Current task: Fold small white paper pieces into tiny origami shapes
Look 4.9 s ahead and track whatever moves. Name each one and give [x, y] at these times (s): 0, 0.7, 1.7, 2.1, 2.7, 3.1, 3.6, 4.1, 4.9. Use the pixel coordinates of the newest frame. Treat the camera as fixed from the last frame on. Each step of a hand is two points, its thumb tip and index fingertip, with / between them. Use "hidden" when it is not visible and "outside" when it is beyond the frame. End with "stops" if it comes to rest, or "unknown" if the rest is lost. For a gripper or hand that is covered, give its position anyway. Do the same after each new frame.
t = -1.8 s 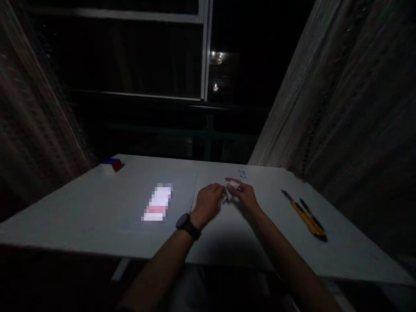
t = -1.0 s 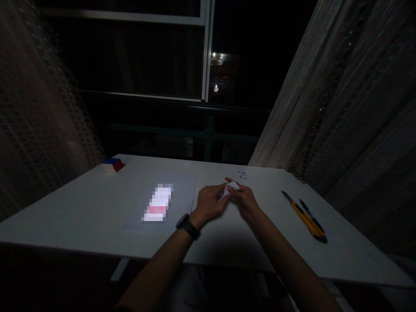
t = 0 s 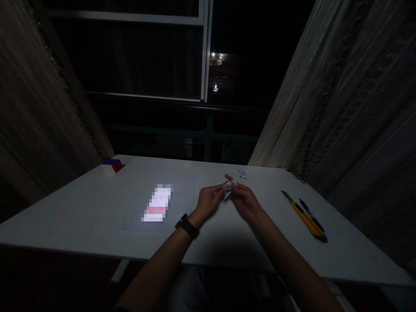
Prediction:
small folded white paper: [229, 187] [227, 191] [224, 189] [221, 192] [224, 199] [224, 203] [224, 200] stops
left hand: [226, 190]/[229, 184] [225, 188]/[224, 184] [221, 186]/[222, 187] [216, 182]/[218, 188] [221, 188]/[224, 190] [224, 191]/[222, 189] [222, 198]/[222, 193] stops
right hand: [233, 185]/[227, 177] [232, 185]/[229, 190] [234, 185]/[227, 184] [227, 189]/[228, 190] [229, 195]/[227, 179] [228, 196]/[226, 182] [228, 198]/[225, 185] [227, 198]/[225, 186] [230, 195]/[228, 183]

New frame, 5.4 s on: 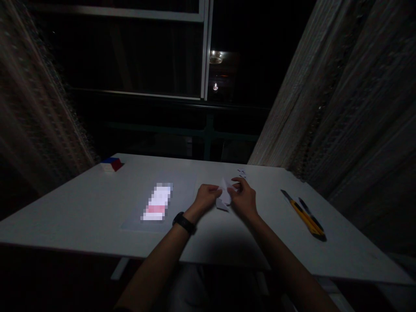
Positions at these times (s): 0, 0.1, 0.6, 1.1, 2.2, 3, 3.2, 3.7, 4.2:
left hand: [222, 192]/[224, 195] [223, 191]/[224, 195] [221, 192]/[221, 188] [224, 189]/[224, 184] [222, 191]/[223, 181] [223, 185]/[224, 183] [222, 186]/[224, 185] [225, 189]/[226, 190] [226, 187]/[224, 190]
right hand: [231, 189]/[231, 181] [230, 188]/[230, 183] [233, 192]/[229, 188] [237, 194]/[230, 190] [236, 191]/[227, 185] [234, 191]/[229, 180] [235, 186]/[230, 182] [227, 190]/[229, 190] [229, 189]/[231, 189]

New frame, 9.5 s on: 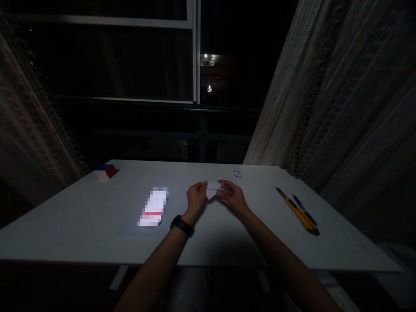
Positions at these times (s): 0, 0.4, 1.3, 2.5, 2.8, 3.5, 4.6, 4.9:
small folded white paper: [213, 189] [215, 191] [215, 191] [215, 194] [214, 195] stops
left hand: [208, 182]/[210, 190] [213, 185]/[212, 185] [212, 183]/[215, 189] [218, 186]/[217, 190] [216, 186]/[217, 190] [215, 186]/[215, 191] [217, 187]/[217, 190] [218, 189]/[217, 190]
right hand: [218, 194]/[219, 182] [219, 193]/[220, 183] [222, 192]/[217, 188] [218, 194]/[220, 191] [218, 194]/[221, 192] [218, 195]/[220, 192] [219, 193]/[222, 196] [220, 192]/[222, 197]

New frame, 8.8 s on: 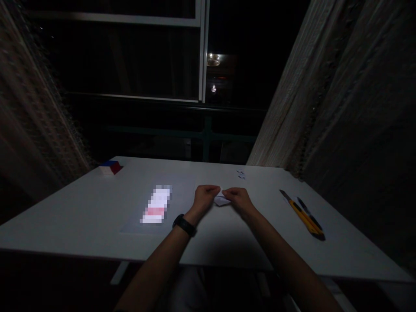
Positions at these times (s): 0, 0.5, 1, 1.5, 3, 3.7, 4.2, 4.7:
small folded white paper: [221, 198] [220, 199] [219, 199] [222, 198] [220, 193] [220, 191] [217, 188] [217, 187]
left hand: [220, 190]/[220, 189] [222, 190]/[222, 190] [223, 189]/[222, 188] [222, 190]/[222, 190] [220, 187]/[218, 186] [224, 191]/[223, 184] [221, 189]/[216, 177] [222, 189]/[218, 186]
right hand: [222, 192]/[222, 195] [221, 194]/[224, 190] [222, 194]/[224, 194] [226, 190]/[226, 190] [224, 191]/[223, 189] stops

